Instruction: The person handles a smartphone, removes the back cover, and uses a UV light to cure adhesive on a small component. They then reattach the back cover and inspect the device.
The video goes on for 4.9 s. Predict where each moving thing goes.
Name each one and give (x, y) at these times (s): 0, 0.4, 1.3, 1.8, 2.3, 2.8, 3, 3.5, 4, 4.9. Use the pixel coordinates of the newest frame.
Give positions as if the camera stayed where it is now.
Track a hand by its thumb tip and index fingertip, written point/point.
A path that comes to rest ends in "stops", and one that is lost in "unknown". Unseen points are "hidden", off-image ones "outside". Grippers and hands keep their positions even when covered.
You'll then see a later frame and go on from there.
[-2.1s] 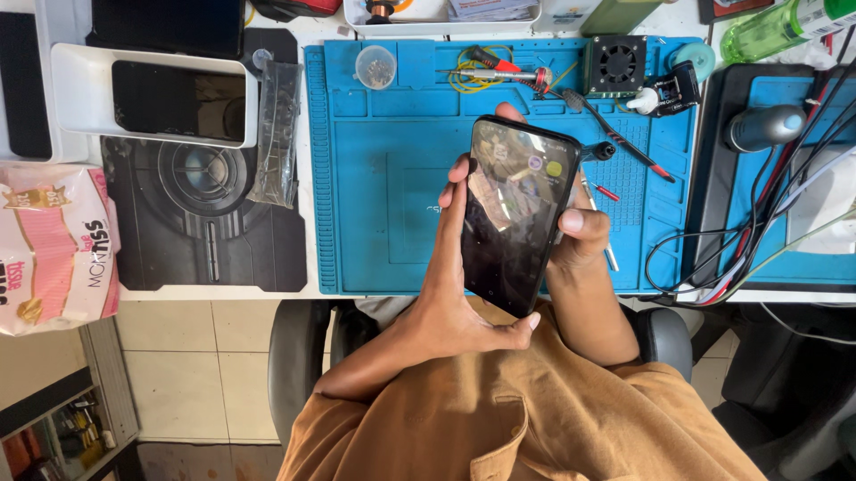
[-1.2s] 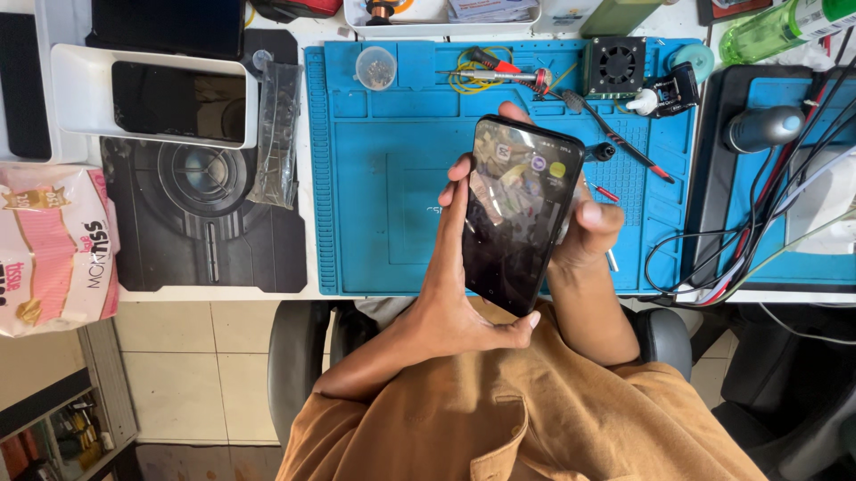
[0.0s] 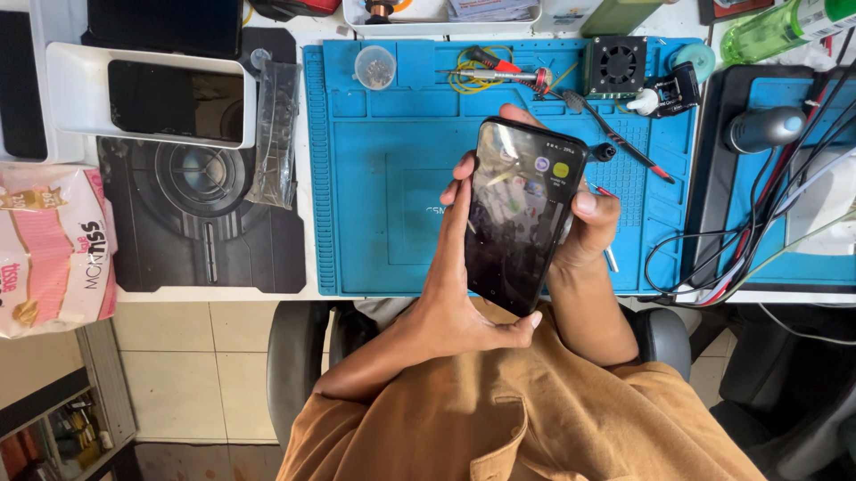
right hand: (585, 200)/(504, 117) (593, 200)/(502, 115) (587, 201)/(507, 116) (579, 213)/(507, 95) (568, 220)/(513, 112) (569, 219)/(511, 111) (568, 222)/(512, 113) (568, 215)/(513, 108) (579, 196)/(511, 115) (584, 191)/(507, 100)

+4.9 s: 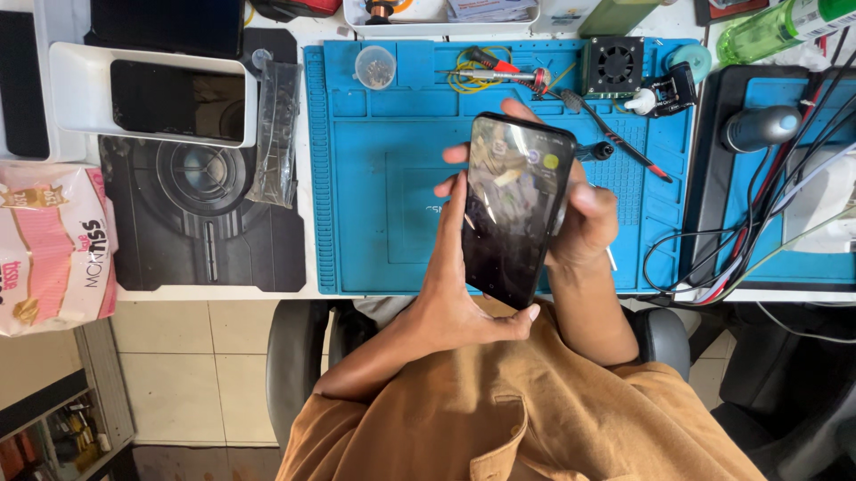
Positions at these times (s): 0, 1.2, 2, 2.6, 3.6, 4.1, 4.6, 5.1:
black smartphone: (516, 210) (497, 220) (505, 200) (508, 198) (495, 205) stops
left hand: (534, 310)/(456, 176) (459, 250)/(449, 181) (497, 265)/(452, 155) (522, 275)/(454, 153) (527, 293)/(449, 167) (528, 295)/(456, 166) stops
right hand: (581, 186)/(504, 98) (581, 241)/(559, 198) (584, 199)/(571, 154) (564, 179)/(562, 125) (533, 229)/(555, 136) (528, 238)/(566, 136) (535, 239)/(560, 150) (532, 246)/(559, 143)

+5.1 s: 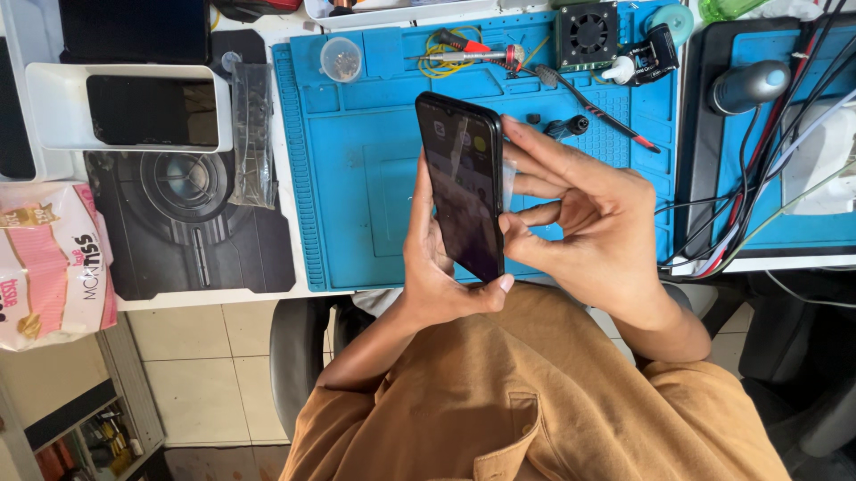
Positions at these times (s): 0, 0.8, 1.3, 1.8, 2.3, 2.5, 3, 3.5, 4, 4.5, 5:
black smartphone: (463, 186) (462, 188) (459, 184) (461, 182) (463, 179) (461, 181) (450, 174) (443, 165) (447, 162) (450, 169) (453, 175)
thin translucent plastic pry card: (508, 180) (512, 186) (508, 179) (507, 166) (511, 165) (509, 165) (496, 152) (493, 150) (493, 145) (505, 147) (506, 157)
left hand: (505, 276)/(424, 150) (507, 273)/(415, 154) (507, 272)/(414, 150) (505, 270)/(420, 146) (500, 272)/(421, 146) (501, 271)/(419, 152) (497, 268)/(412, 141) (491, 236)/(398, 144) (487, 235)/(411, 139) (488, 249)/(418, 143) (494, 256)/(414, 149)
right hand: (499, 230)/(514, 121) (503, 224)/(519, 124) (494, 230)/(518, 128) (496, 237)/(518, 126) (502, 246)/(501, 163) (498, 247)/(498, 167) (494, 266)/(491, 165) (488, 276)/(489, 170) (495, 276)/(495, 173) (495, 277)/(510, 167) (519, 241)/(524, 149)

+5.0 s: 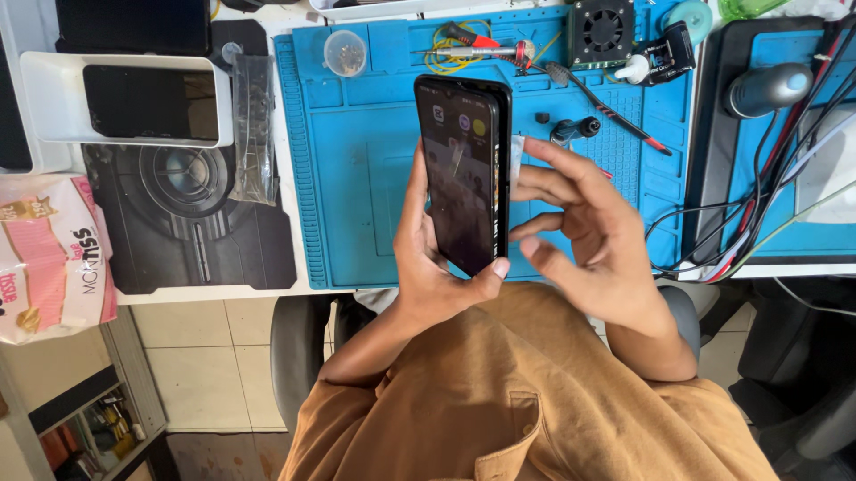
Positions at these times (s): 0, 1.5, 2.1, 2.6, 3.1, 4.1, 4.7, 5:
black smartphone: (460, 174) (481, 185) (482, 184) (482, 187) (477, 189) stops
black phone back cover: (506, 174) (525, 178) stops
thin translucent plastic pry card: (516, 156) hidden hidden hidden hidden (544, 171) stops
left hand: (501, 258)/(421, 145) (503, 276)/(436, 155) (507, 275)/(438, 155) (510, 274)/(433, 153) (512, 271)/(425, 156) (518, 269)/(425, 154) stops
right hand: (527, 244)/(536, 148) (520, 200)/(533, 179) (522, 197)/(536, 176) (524, 201)/(542, 175) (527, 203)/(540, 171) (526, 211)/(534, 189) stops

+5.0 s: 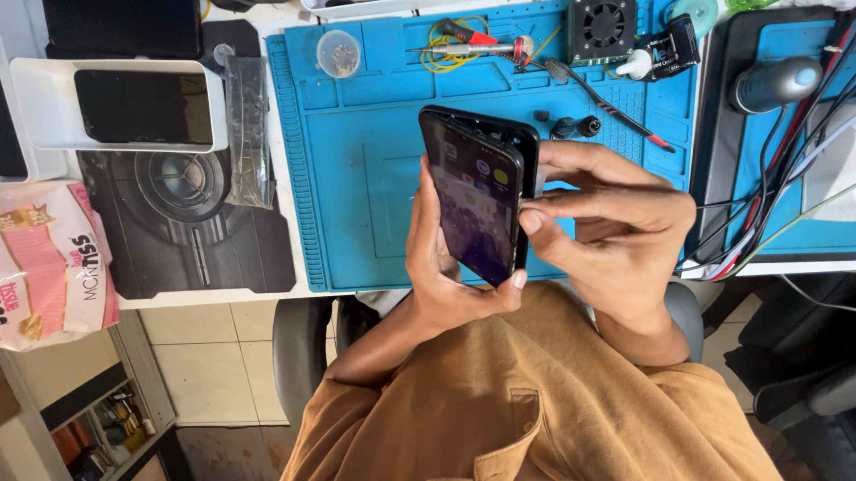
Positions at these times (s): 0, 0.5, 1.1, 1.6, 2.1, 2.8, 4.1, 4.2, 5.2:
black smartphone: (473, 198) (477, 196) (480, 195) (481, 193) (458, 177) (372, 157) (356, 168) stops
black phone back cover: (530, 183) (532, 183) (534, 181) (529, 182) (503, 177) (487, 144) (454, 169) stops
thin translucent plastic pry card: (545, 176) (546, 176) (547, 176) (546, 177) (534, 149) (534, 117) hidden hidden (494, 206)
left hand: (521, 273)/(420, 160) (519, 273)/(426, 157) (520, 275)/(434, 158) (517, 278)/(445, 152) (489, 266)/(436, 150) (416, 216)/(362, 135) (410, 201)/(324, 164) (410, 204)/(326, 167) (480, 239)/(480, 222)
right hand: (521, 218)/(532, 193) (523, 219)/(534, 192) (526, 217)/(535, 189) (519, 219)/(530, 194) (529, 192)/(567, 153) (532, 138)/(556, 118) (477, 200)/(482, 182) (456, 225)/(459, 207) (494, 229)/(503, 226)

